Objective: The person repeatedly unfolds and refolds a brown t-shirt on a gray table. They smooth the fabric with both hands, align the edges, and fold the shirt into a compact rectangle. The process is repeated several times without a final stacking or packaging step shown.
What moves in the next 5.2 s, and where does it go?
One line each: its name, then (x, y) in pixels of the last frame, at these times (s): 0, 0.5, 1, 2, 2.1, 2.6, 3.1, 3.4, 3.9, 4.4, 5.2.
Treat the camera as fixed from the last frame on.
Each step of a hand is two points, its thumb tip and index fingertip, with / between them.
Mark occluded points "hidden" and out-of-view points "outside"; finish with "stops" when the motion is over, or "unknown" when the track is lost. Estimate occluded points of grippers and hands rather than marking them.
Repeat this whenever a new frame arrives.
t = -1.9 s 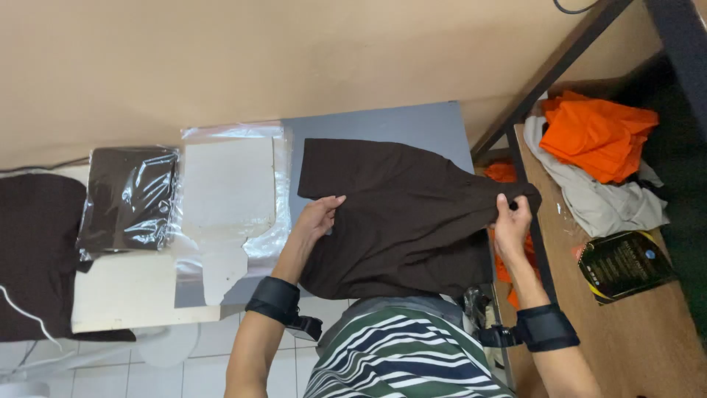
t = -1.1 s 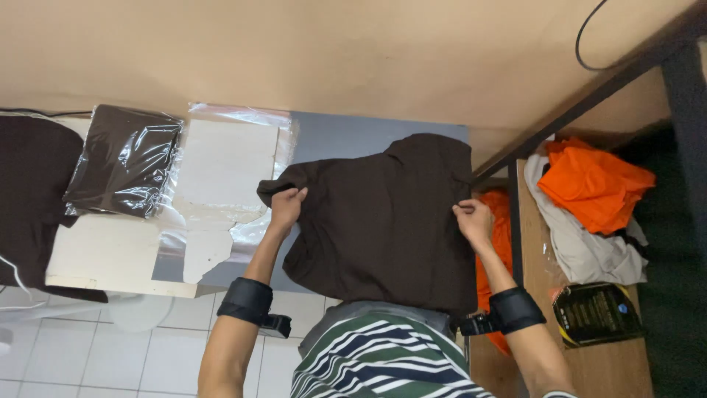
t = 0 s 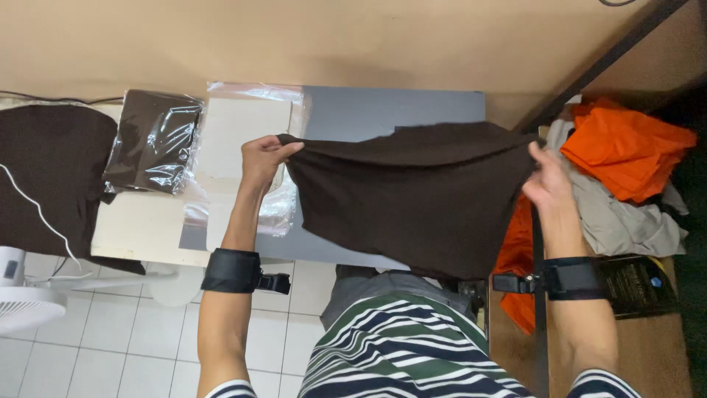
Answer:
brown t-shirt: (403, 199) (410, 161) (404, 119) (416, 107) (414, 104) (404, 114) (405, 172) (393, 217) (387, 195) (393, 189) (383, 186)
left hand: (297, 148)/(291, 152) (254, 109)/(276, 113) (239, 63)/(240, 73) (205, 20)/(208, 51) (195, 17)/(198, 45) (200, 35)/(208, 35) (247, 117)/(247, 130) (183, 130)/(192, 139) (294, 109)/(294, 113) (300, 121)/(299, 131) (287, 167)/(288, 171)
right hand: (534, 145)/(531, 136) (570, 86)/(552, 84) (640, 63)/(607, 58) (683, 44)/(682, 94) (671, 58)/(667, 97) (642, 42)/(629, 48) (582, 132)/(569, 131) (660, 156)/(637, 161) (486, 141)/(486, 141) (487, 119)/(485, 116) (484, 182)/(484, 179)

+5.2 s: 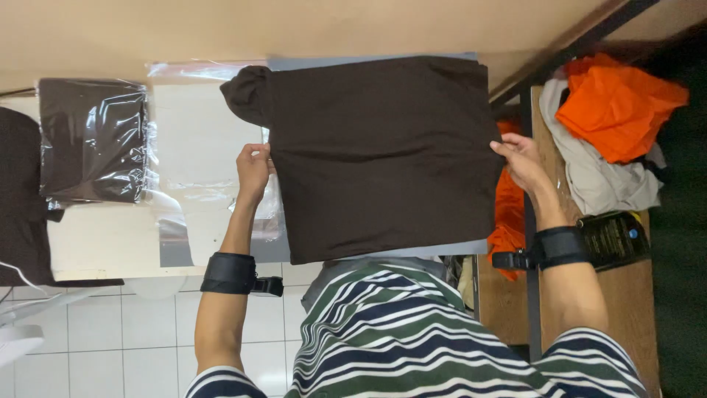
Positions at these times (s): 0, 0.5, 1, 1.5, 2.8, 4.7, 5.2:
brown t-shirt: (381, 157) (388, 162) (382, 160) (394, 175) (407, 188) (548, 197) (466, 190)
left hand: (268, 144)/(269, 148) (286, 189)/(286, 194) (284, 221)/(282, 226) (300, 249)/(297, 258) (271, 241)/(266, 237) (336, 128)/(326, 126) unknown
right hand: (491, 145)/(490, 140) (500, 184)/(498, 181) (499, 219)/(499, 211) (519, 238)/(520, 225) (542, 261)/(540, 259) outside unknown

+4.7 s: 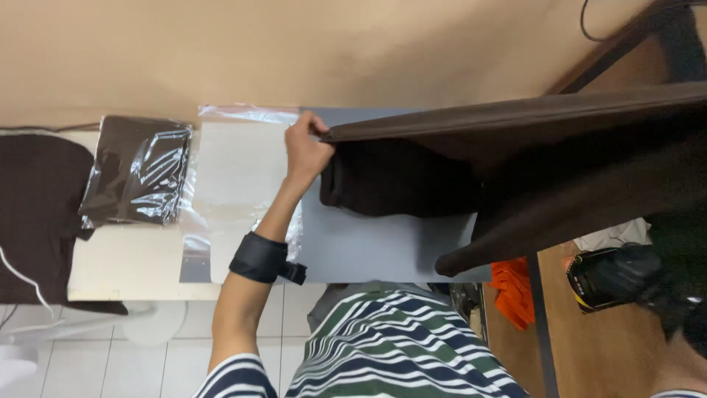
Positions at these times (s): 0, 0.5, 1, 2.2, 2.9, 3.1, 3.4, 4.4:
brown t-shirt: (497, 166) (430, 155) (352, 143) (351, 202) (349, 191) (346, 200) (351, 195) (349, 180)

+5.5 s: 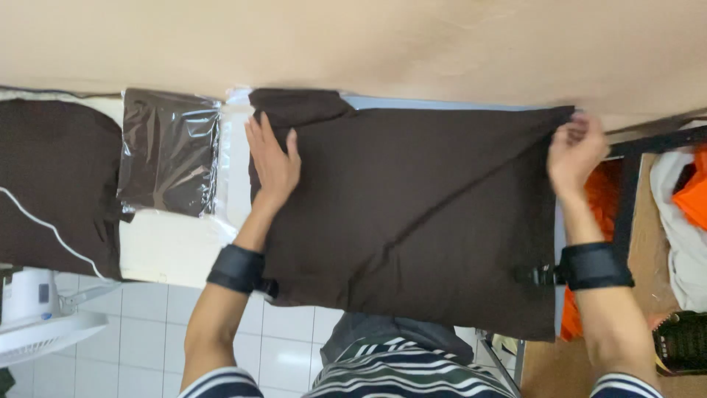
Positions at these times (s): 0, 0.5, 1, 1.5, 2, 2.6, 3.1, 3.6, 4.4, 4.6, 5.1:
brown t-shirt: (411, 210) (411, 214) (408, 209) (407, 209) (416, 201) (404, 201) (407, 206) (396, 212) (400, 178) (395, 174) (390, 176)
left hand: (291, 136)/(262, 116) (317, 148)/(279, 122) (317, 140)/(278, 118) (285, 230)/(258, 218) (299, 257)/(288, 262) (254, 252)/(220, 241) (255, 168)/(243, 171) (263, 143)/(245, 152) (292, 143)/(271, 121) (317, 221)/(308, 207) (340, 268)/(347, 247)
right hand: (567, 129)/(573, 118) (502, 155)/(546, 130) (512, 152)/(537, 127) (534, 263)/(559, 248) (532, 274)/(573, 265) (529, 276)/(558, 270) (542, 262)/(557, 264) (556, 147)/(553, 159) (544, 164)/(566, 154) (533, 238)/(553, 231) (531, 268)/(548, 268)

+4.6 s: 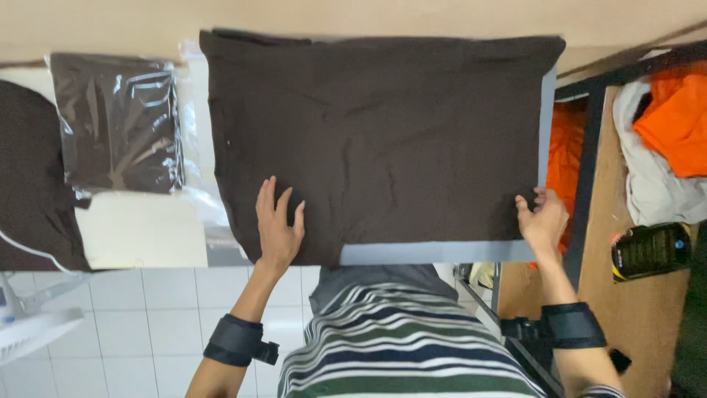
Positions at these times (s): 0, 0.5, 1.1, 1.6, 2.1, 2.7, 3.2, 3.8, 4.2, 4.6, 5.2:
brown t-shirt: (378, 144) (373, 145) (378, 163) (380, 166) (382, 168) (369, 166) (372, 154) (370, 155) (372, 150) (367, 151) (365, 156)
left hand: (300, 201)/(288, 186) (328, 246)/(334, 225) (337, 256)/(338, 245) (358, 249)/(333, 253) (366, 238)/(339, 202) (244, 216)/(219, 209) (218, 222)/(216, 224) (214, 220)/(211, 220) (219, 211)/(218, 217) (212, 214)/(214, 219) (209, 216)/(215, 220)
right hand: (518, 198)/(537, 190) (515, 227)/(531, 226) (535, 240)/(541, 231) (529, 249)/(537, 236) (483, 231)/(508, 208) (474, 227)/(499, 206) (522, 232)/(539, 229) (525, 231)/(532, 234) (513, 242)/(527, 229) (544, 228)/(534, 229) (521, 233)/(523, 230)

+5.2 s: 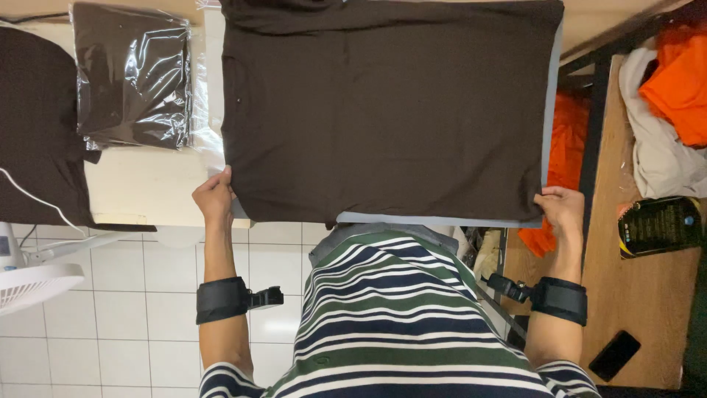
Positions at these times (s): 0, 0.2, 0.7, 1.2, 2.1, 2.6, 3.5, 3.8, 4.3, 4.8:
left hand: (228, 166)/(233, 171) (226, 171)/(231, 175) (223, 168)/(228, 180) (227, 145)/(226, 156) (222, 139)/(219, 153) (232, 178)/(229, 183) (225, 188)/(229, 201) (226, 189)/(226, 208) (305, 175)/(270, 155) (317, 181)/(267, 160)
right hand: (537, 196)/(540, 193) (549, 193)/(552, 195) (543, 193)/(540, 191) (539, 164)/(538, 167) (551, 157)/(545, 166) (531, 197)/(550, 193) (538, 234)/(533, 236) (531, 230)/(544, 238) (525, 196)/(544, 193) (472, 184)/(492, 158)

